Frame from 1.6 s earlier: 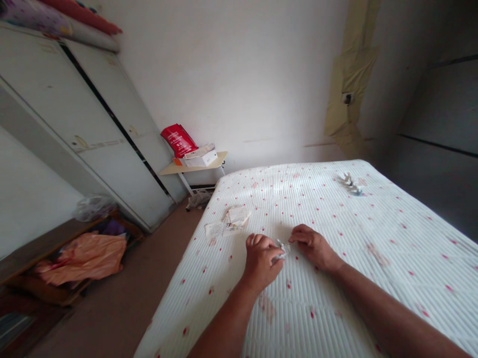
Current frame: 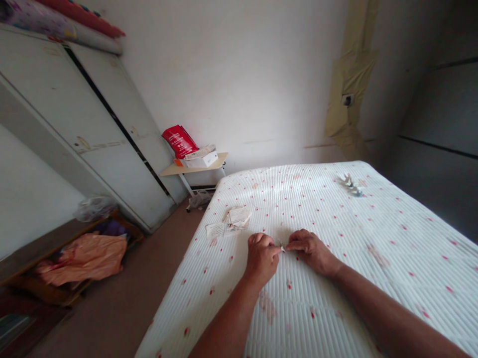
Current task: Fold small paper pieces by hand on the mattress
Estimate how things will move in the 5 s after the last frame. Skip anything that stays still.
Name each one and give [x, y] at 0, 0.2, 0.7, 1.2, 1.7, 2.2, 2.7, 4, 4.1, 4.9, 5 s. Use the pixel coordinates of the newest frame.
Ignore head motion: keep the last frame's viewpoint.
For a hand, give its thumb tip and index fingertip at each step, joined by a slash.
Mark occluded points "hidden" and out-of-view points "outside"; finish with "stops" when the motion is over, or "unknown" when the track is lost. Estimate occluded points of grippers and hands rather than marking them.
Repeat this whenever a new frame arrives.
right hand: [295, 249]/[282, 250] [298, 251]/[282, 251] [293, 252]/[281, 251] [292, 253]/[281, 251] [294, 253]/[282, 251] [289, 247]/[286, 245] [286, 244]/[285, 247] stops

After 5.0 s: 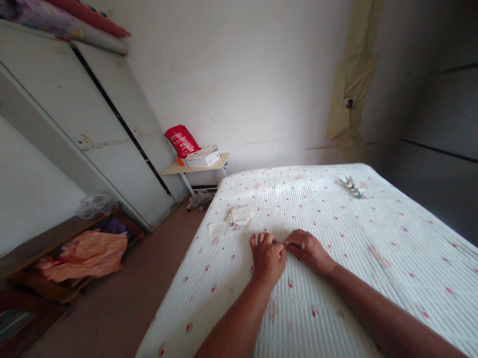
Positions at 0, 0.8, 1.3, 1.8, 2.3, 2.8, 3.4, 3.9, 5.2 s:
left hand: [282, 248]/[284, 253] [284, 250]/[285, 251] [284, 250]/[284, 251] [285, 253]/[284, 253] [270, 256]/[280, 249] [277, 257]/[282, 243] [270, 252]/[276, 247] [273, 256]/[283, 250] [252, 251]/[259, 247]
right hand: [286, 245]/[284, 248] [295, 242]/[290, 247] [294, 248]/[283, 249] [295, 246]/[287, 249] [302, 246]/[297, 252] [299, 264]/[293, 257] [297, 261]/[292, 255] [301, 257]/[297, 254] [292, 246]/[294, 253]

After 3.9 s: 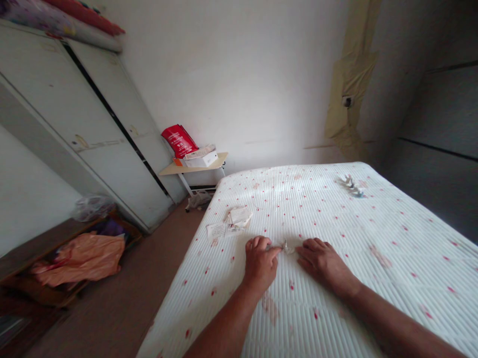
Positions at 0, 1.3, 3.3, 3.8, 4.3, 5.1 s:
small folded paper figure: [287, 248] [285, 247] [362, 199] stops
left hand: [273, 257]/[283, 251] [252, 252]/[259, 249] unknown
right hand: [302, 257]/[297, 255] [293, 247]/[294, 254] [364, 202]/[365, 207] [364, 202]/[365, 207] [372, 229]/[373, 237] [339, 253]/[340, 263]

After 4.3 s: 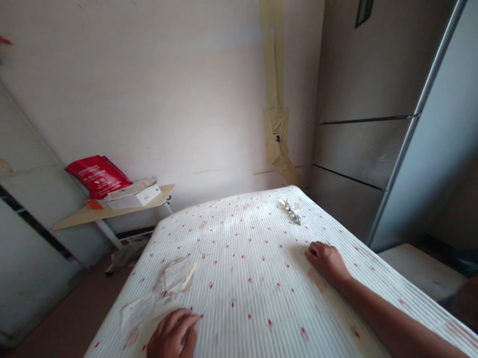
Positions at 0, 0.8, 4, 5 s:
white paper slip with faint print: [178, 272] [178, 272] [183, 277] [221, 293]
left hand: [191, 327]/[197, 320] [190, 319]/[197, 313] [176, 278]/[181, 276] [209, 280]/[208, 297]
right hand: [309, 251]/[312, 258] [287, 289]/[291, 300] unknown

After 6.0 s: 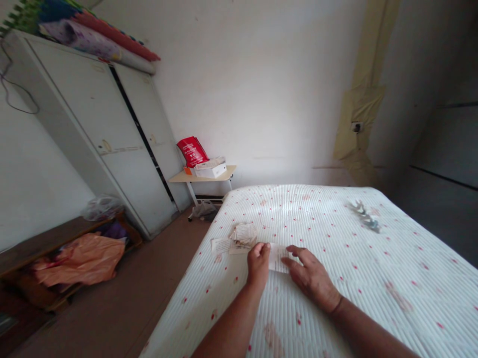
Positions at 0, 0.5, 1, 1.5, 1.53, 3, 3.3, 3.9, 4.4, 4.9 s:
white paper slip with faint print: [280, 259] [292, 259] [294, 264] [295, 260] [295, 260] [273, 238] [260, 229] [271, 229] stops
stack of printed paper slips: [244, 234] [244, 234] [244, 234] [244, 234] [244, 234] [234, 221] [225, 221] [226, 224] [232, 223] [238, 231]
paper slip with yellow and red print: hidden hidden hidden hidden hidden [246, 238] [246, 238] [243, 235] [269, 222] [297, 258]
white paper slip with orange print: hidden hidden hidden hidden hidden hidden hidden hidden [271, 228] [289, 261]
left hand: [269, 244]/[269, 253] [270, 248]/[273, 245] [285, 278]/[288, 277] [283, 272]/[286, 280] [283, 272]/[286, 280] [231, 229]/[228, 225] [222, 230]/[219, 224] [223, 235]/[220, 226] [227, 234]/[227, 225] [237, 241]/[239, 230]
right hand: [294, 266]/[284, 261] [300, 267]/[296, 269] [301, 274]/[300, 277] [307, 270]/[303, 271] [306, 271]/[303, 271] [282, 246]/[281, 245] [263, 239]/[263, 227] [250, 242]/[251, 243] [278, 227]/[276, 227] [308, 271]/[304, 267]

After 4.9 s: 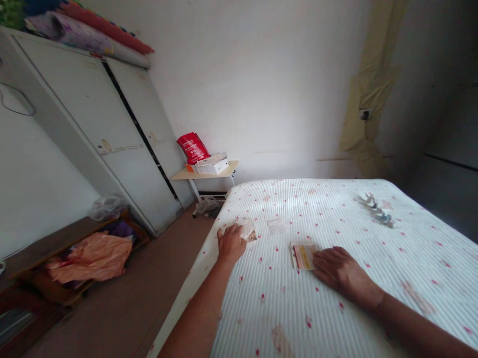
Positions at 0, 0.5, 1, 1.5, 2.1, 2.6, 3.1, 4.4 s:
paper slip with yellow and red print: [305, 257] [306, 258] [326, 238] [326, 238] [324, 240] [333, 251] [315, 250] [309, 280]
white paper slip with orange print: [296, 259] [298, 259] [319, 260] [314, 260] [249, 235] [247, 228] stops
left hand: [241, 239]/[243, 228] [283, 263]/[285, 263] [310, 265]/[305, 252] [303, 259]/[299, 245] [243, 235]/[246, 222] [237, 226]/[238, 214] [279, 233]/[279, 233] [302, 290]/[304, 298]
right hand: [317, 270]/[312, 265] [319, 271]/[313, 270] [342, 245]/[339, 246] [343, 245]/[340, 246] [339, 249]/[336, 250] [335, 254]/[330, 254] [328, 260]/[327, 264] [325, 293]/[320, 296]

